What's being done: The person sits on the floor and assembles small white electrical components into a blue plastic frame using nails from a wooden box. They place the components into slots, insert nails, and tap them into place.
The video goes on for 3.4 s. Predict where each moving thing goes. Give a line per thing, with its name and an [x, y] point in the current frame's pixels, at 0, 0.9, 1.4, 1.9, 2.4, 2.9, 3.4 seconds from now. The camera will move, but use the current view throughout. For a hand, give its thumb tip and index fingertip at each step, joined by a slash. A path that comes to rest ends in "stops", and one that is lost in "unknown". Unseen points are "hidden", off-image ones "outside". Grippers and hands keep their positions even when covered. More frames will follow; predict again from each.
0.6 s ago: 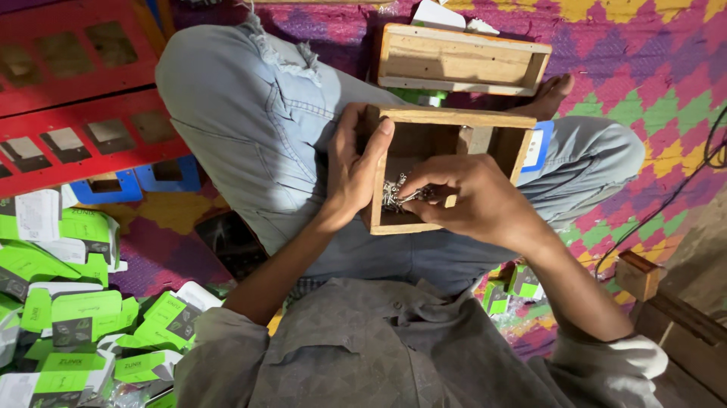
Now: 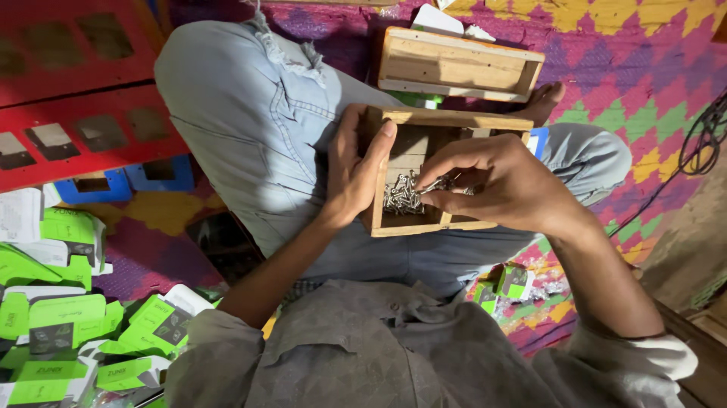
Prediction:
wooden two-compartment box: [450, 172] [437, 162] [441, 162] [449, 171] [451, 179] [448, 180] [444, 185]
left hand: [391, 125]/[385, 116] [393, 120]/[381, 113] [393, 119]/[383, 108] [392, 129]/[384, 117] [398, 144]/[389, 121] [398, 145]/[385, 127] [391, 131]/[382, 134]
right hand: [432, 199]/[420, 184] outside outside [441, 200]/[409, 175] [416, 222]/[398, 187] [409, 231]/[392, 207] [397, 233]/[388, 211]

